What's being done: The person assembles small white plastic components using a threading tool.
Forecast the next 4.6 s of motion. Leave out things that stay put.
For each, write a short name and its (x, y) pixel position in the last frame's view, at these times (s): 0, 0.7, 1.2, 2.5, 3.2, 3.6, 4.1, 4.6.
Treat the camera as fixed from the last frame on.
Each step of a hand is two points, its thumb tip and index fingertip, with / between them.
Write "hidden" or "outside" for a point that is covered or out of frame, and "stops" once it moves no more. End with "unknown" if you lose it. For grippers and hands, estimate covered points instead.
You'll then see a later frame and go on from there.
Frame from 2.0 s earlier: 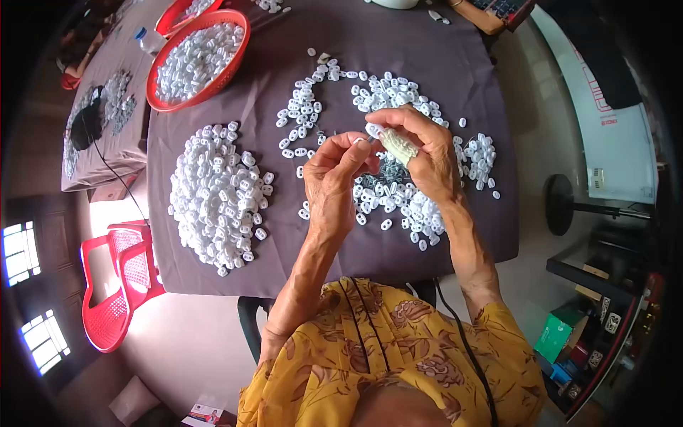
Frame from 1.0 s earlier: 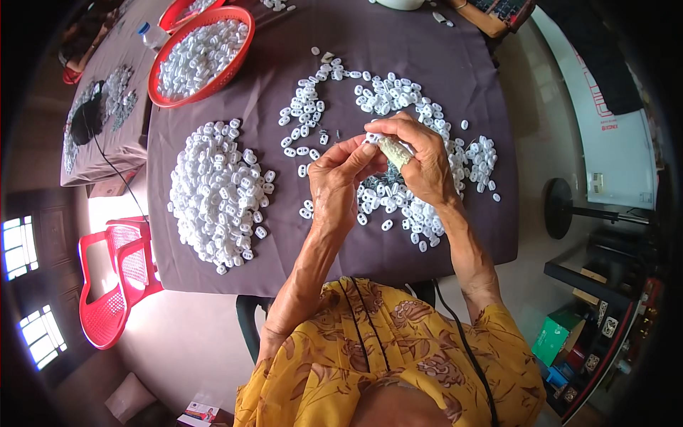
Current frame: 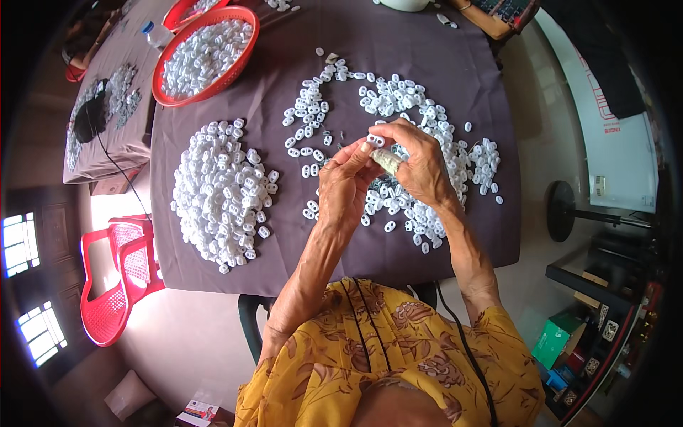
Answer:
white oval two-hole plastic shell: (376, 141) (385, 143) (397, 151) (395, 154) (394, 155) stops
left hand: (366, 144)/(376, 139) (375, 150)/(379, 143) (390, 160)/(391, 147) (385, 150)/(391, 154) (379, 147)/(386, 155) (381, 148)/(388, 156) stops
right hand: (382, 152)/(375, 131) (393, 158)/(384, 131) (413, 165)/(396, 137) (410, 163)/(395, 140) (403, 163)/(395, 144) (400, 163)/(395, 144) (412, 163)/(394, 147) (413, 161)/(396, 151)

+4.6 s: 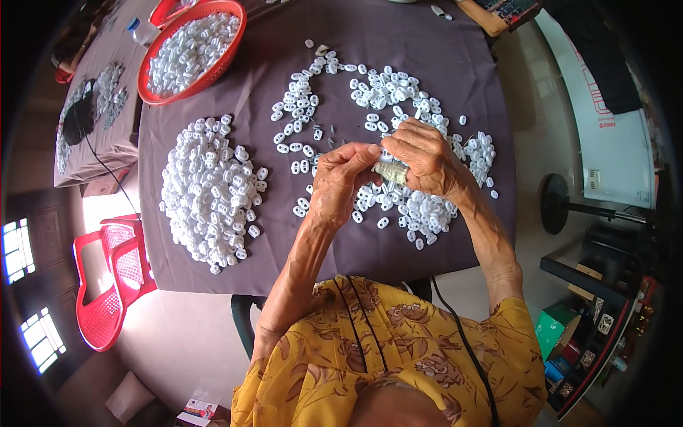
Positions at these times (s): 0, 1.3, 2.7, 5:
heap of assembled white plastic toggles: (210, 192) (209, 189) (199, 184) (189, 189)
left hand: (372, 147)/(378, 155) (208, 187)/(202, 184) (233, 124)/(225, 110) (216, 151)/(215, 132)
right hand: (406, 156)/(389, 146) (400, 170)/(385, 158) (397, 166)/(386, 158) (393, 164)/(385, 156)

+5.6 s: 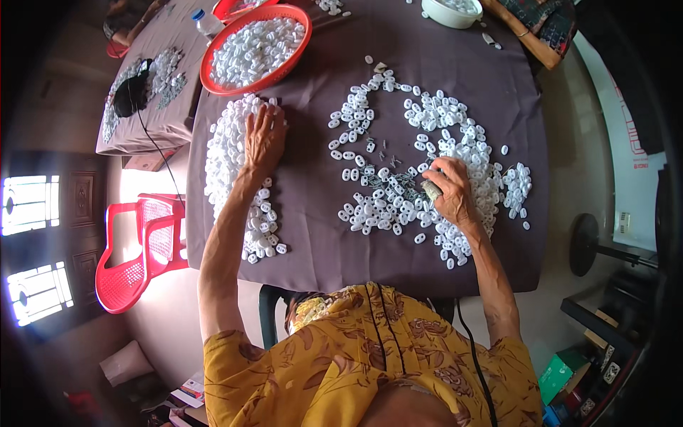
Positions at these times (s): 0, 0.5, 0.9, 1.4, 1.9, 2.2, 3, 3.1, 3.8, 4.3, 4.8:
left hand: (286, 127)/(281, 110) (262, 211)/(230, 186) (284, 243)/(251, 216) (264, 201)/(242, 179) (299, 194)/(289, 165) (287, 152)/(283, 131) (279, 121)/(275, 106) (279, 120)/(275, 106) (382, 136)/(366, 110) (385, 195)/(380, 177) (373, 195)/(371, 185)
right hand: (432, 186)/(429, 177) (435, 185)/(430, 176) (434, 184)/(429, 175) (434, 185)/(429, 176) (435, 185)/(430, 175) (433, 184)/(429, 176) (438, 185)/(430, 176) (439, 185)/(429, 175) (438, 186)/(429, 175) (443, 185)/(428, 173) (402, 144)/(395, 144)

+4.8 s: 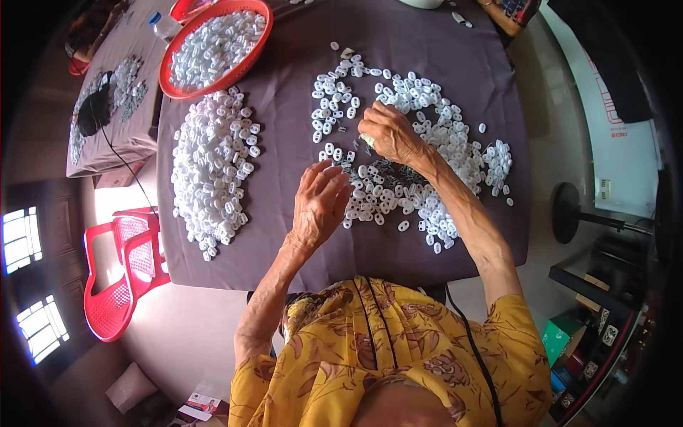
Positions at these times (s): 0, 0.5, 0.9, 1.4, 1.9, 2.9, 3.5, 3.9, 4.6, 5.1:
small white plastic plunger: hidden hidden hidden hidden hidden hidden hidden (367, 138) (395, 157) (397, 159)
tiny metal spring: hidden hidden (381, 143) (376, 142) (383, 145) hidden hidden hidden (403, 156) (406, 158)
left hand: (350, 187)/(347, 176) (368, 152)/(368, 148) (375, 146)/(379, 147) (370, 146)/(374, 146) (373, 155)/(372, 151) (326, 129)/(327, 125) (333, 135)/(333, 123) (364, 139)/(362, 137) (392, 160)/(389, 156) (396, 162)/(391, 157)
right hand: (375, 130)/(367, 131) (385, 148)/(382, 143) (393, 148)/(387, 139) (384, 146)/(382, 141) (396, 145)/(393, 142) (413, 175)/(407, 167) (409, 185)/(402, 178) (408, 152)/(403, 144) (417, 160)/(409, 153) (416, 160)/(412, 153)

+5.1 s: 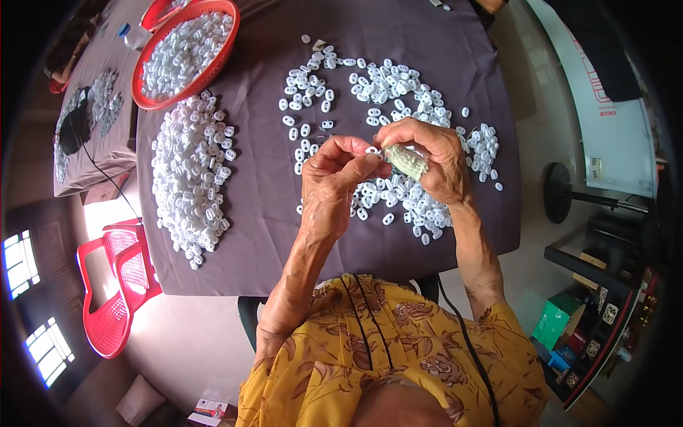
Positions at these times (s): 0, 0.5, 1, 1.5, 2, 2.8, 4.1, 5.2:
small white plastic plunger: (374, 153) (374, 153) (375, 153) (369, 149) (341, 142) (347, 142) hidden (369, 157)
white oval two-hole plastic shell: hidden hidden hidden hidden hidden (375, 129) (365, 148) (380, 130)
tiny metal spring: (382, 151) (383, 152) (382, 151) (366, 144) (350, 138) (356, 139) hidden (373, 151)
left hand: (372, 156)/(366, 151) (373, 157)/(367, 152) (374, 156)/(369, 153) (371, 152)/(366, 149) (342, 145)/(344, 137) (344, 144)/(348, 138) (351, 146)/(362, 153) (359, 149)/(366, 147)
right hand: (393, 151)/(389, 145) (402, 155)/(389, 147) (399, 155)/(388, 146) (388, 151)/(381, 141) (411, 118)/(403, 110) (378, 133)/(380, 126) (388, 147)/(375, 135) (388, 127)/(380, 127)

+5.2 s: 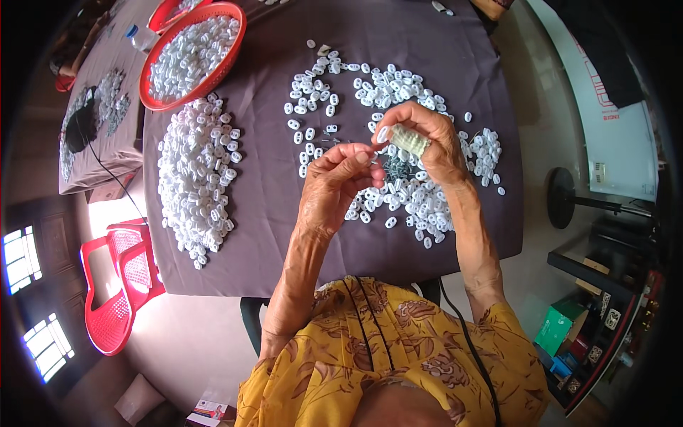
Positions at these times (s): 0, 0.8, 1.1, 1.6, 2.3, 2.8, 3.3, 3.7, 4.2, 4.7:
small white plastic plunger: (372, 160) (363, 147) (362, 148) (359, 149) (361, 149) (361, 150) hidden hidden hidden hidden
white oval two-hole plastic shell: (383, 135) (378, 137) (380, 137) (375, 136) (372, 138) (368, 144) (370, 147) (370, 145) (367, 147) hidden
right hand: (391, 132)/(383, 131) (390, 140)/(376, 127) (392, 143)/(376, 127) (391, 144)/(373, 125) (384, 143)/(372, 126) (382, 150)/(366, 133) (385, 152)/(370, 138) (383, 154)/(370, 135) (374, 162)/(372, 138) (413, 97)/(434, 53)

